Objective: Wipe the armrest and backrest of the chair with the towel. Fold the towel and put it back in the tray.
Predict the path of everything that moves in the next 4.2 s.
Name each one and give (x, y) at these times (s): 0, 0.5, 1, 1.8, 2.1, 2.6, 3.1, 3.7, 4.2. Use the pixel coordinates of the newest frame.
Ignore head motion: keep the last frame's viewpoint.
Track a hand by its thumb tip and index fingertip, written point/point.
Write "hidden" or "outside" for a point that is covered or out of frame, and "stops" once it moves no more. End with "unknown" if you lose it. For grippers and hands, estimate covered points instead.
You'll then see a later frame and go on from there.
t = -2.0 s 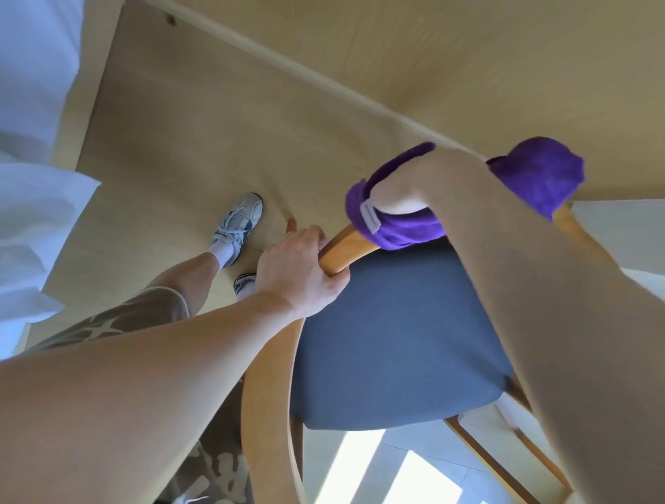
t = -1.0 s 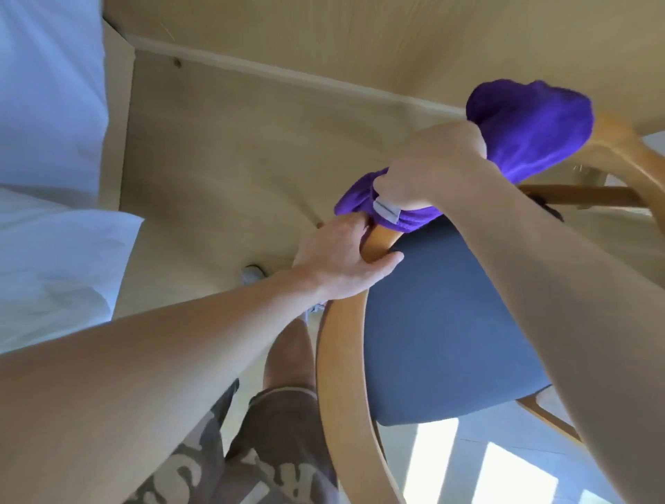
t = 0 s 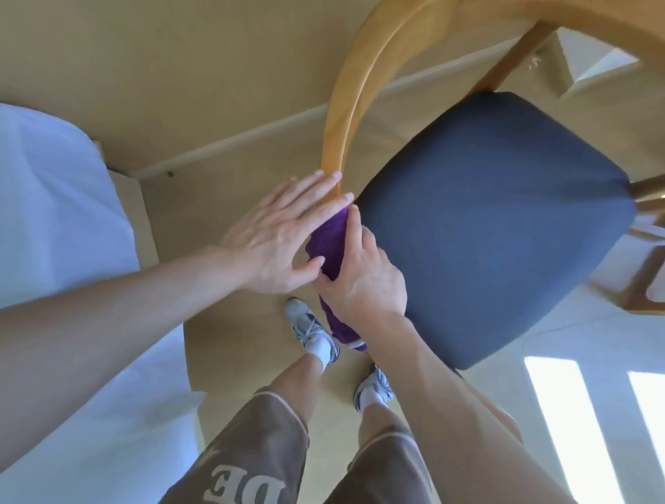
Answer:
purple towel: (332, 265) (425, 370) (421, 358) (455, 397) (438, 401) (481, 402) (500, 426) outside hidden
right hand: (312, 264)/(353, 207) (395, 358)/(431, 359) (386, 359)/(412, 317) (467, 399)/(476, 403) (471, 363)/(457, 390) (459, 426)/(472, 384) (502, 465)/(511, 400) outside unknown

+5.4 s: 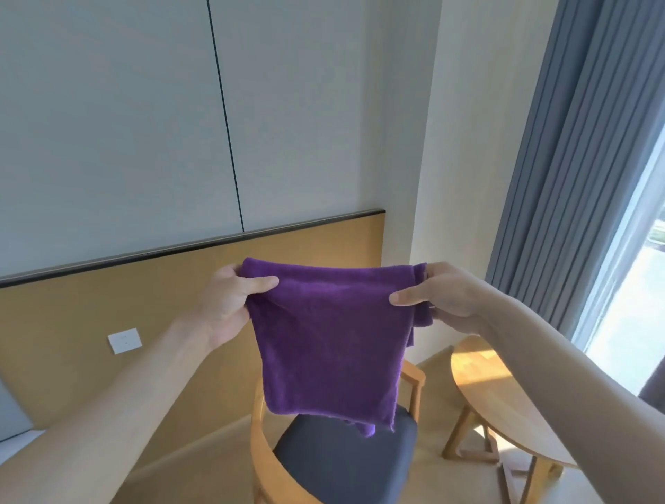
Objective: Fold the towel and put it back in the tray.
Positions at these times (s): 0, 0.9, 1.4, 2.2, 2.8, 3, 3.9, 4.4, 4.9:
purple towel: (332, 338) (335, 318) (383, 314) (292, 328) (264, 298) (244, 359) (243, 392) (294, 336) (323, 312)
left hand: (278, 286)/(277, 271) (293, 359)/(304, 307) (359, 317)/(366, 312) (258, 272)/(281, 247) (248, 251)/(266, 229) (220, 293)/(236, 277) (134, 318)/(143, 326) (221, 297)/(217, 274) (223, 235)/(226, 231)
right hand: (388, 308)/(389, 293) (343, 167)/(351, 163) (339, 163)/(337, 162) (323, 348)/(330, 379) (299, 308)/(281, 334) (316, 311)/(309, 327) (302, 323)/(297, 336) (377, 284)/(392, 244) (411, 236)/(422, 230)

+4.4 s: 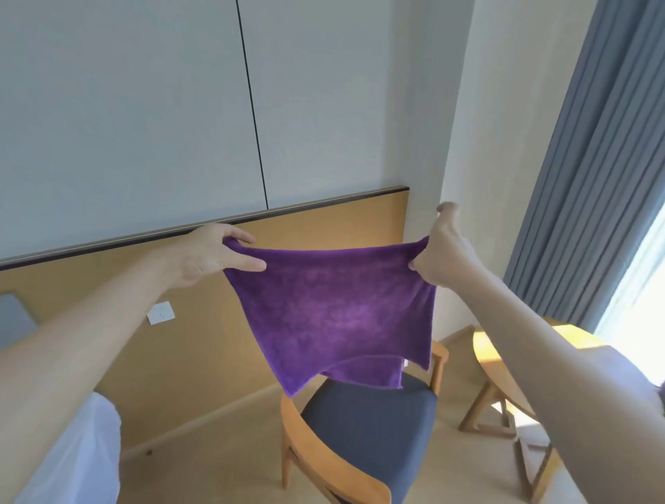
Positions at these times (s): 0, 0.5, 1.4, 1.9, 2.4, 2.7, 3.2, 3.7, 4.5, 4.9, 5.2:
purple towel: (335, 310) (366, 286) (359, 312) (362, 313) (384, 408) (423, 421) (645, 484) hidden hidden hidden hidden
left hand: (265, 271)/(259, 248) (266, 209)/(269, 205) (359, 237)/(368, 226) (330, 235)/(348, 225) (377, 350)/(380, 354) (419, 404)/(421, 406) outside/(589, 393) outside unknown
right hand: (416, 260)/(432, 219) (458, 209)/(471, 203) (396, 223)/(377, 209) (375, 245)/(394, 243) (403, 354)/(399, 361) (443, 419)/(445, 413) outside unknown

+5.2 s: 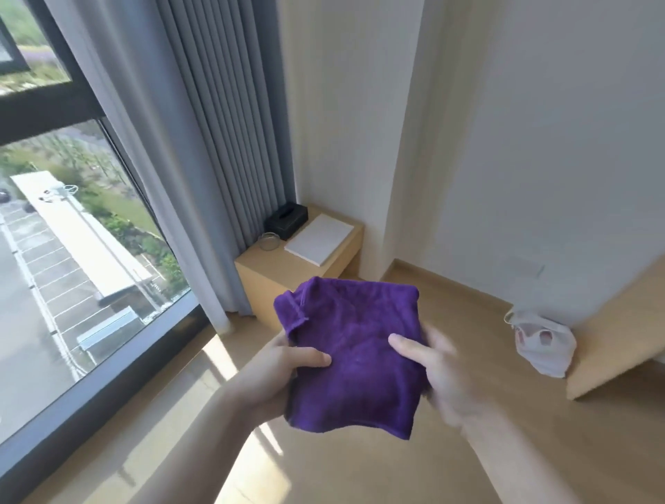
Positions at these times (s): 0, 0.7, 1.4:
purple towel: (353, 353) (342, 223) (335, 203)
left hand: (332, 361)/(336, 331) (328, 214)/(338, 224) (327, 208)/(317, 203)
right hand: (390, 334)/(381, 319) (353, 201)/(349, 207) (347, 199)/(337, 192)

